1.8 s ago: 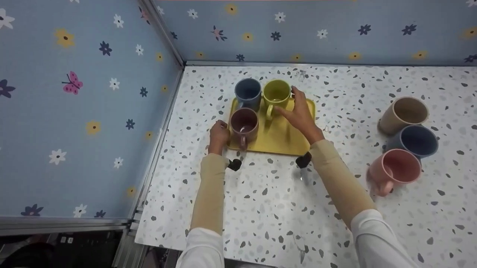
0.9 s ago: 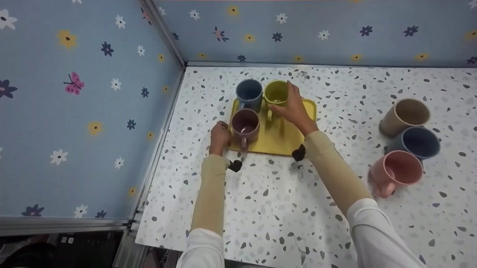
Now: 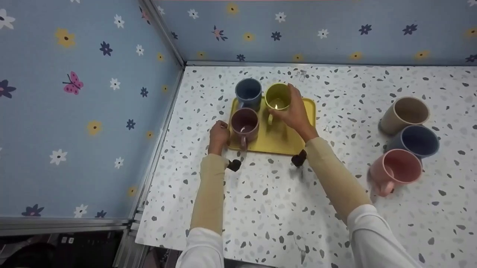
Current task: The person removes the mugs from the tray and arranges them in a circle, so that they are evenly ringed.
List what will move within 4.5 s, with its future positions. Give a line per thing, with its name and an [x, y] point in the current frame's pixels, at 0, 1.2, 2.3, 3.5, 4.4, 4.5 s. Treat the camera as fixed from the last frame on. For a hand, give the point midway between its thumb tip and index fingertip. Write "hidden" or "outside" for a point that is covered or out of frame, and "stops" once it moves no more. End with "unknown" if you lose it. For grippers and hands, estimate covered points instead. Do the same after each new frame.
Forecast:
yellow-green mug: [278, 100] [291, 119] [321, 137] [343, 153] [347, 157] [347, 158]
right hand: [274, 94] [287, 113] [317, 130] [340, 145] [344, 150] [344, 151]

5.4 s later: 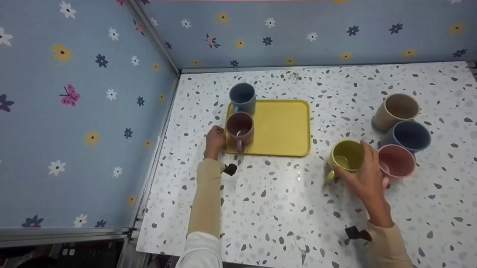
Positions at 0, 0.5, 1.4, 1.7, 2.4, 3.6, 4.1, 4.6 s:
right hand: [341, 150] [341, 151] [348, 153] [348, 153] [348, 151] [319, 114] [287, 111] [263, 115]

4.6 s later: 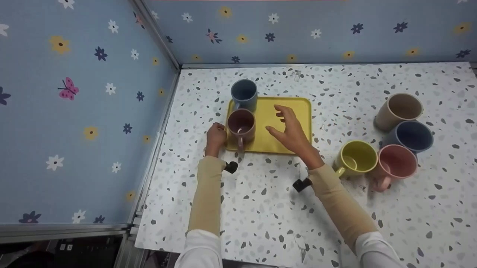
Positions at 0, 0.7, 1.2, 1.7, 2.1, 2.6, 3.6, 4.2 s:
maroon mug: [241, 125] [241, 125] [241, 125] [243, 126] [251, 128] [264, 126] [298, 121] [315, 123]
right hand: [265, 113] [243, 119] [237, 117] [237, 118] [244, 121] [258, 117] [294, 112] [310, 114]

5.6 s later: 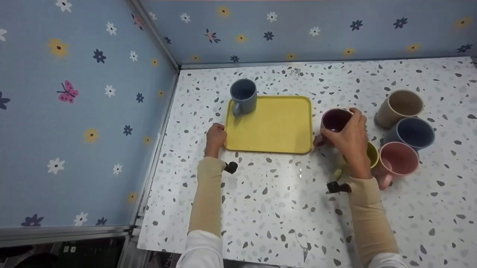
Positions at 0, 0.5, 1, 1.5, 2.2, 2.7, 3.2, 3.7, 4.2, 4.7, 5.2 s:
maroon mug: [335, 125] [340, 126] [341, 127] [343, 127] stops
right hand: [332, 116] [336, 118] [338, 119] [340, 118] [343, 117] [342, 116] [328, 101] [287, 94] [258, 96] [251, 93] [246, 89]

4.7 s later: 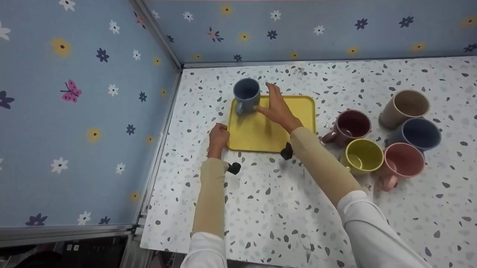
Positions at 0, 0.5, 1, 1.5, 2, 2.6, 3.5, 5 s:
blue mug: [247, 95] [247, 95] [246, 95] [246, 94] [248, 97] [255, 101] [291, 94] [350, 95]
right hand: [255, 92] [249, 88] [245, 90] [242, 87] [244, 89] [250, 96] [287, 85] [348, 89]

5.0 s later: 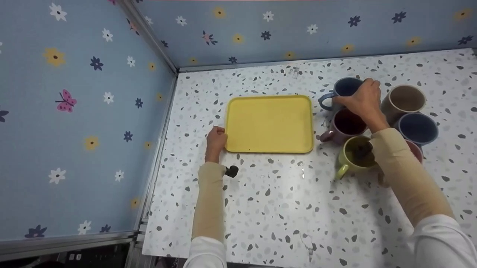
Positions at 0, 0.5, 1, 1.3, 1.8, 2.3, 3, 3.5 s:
blue mug: [346, 93] [355, 97] [358, 98] [359, 98] [360, 99] [364, 101] stops
right hand: [343, 87] [351, 91] [357, 88] [353, 87] [353, 86] [365, 82] [404, 85] [401, 84]

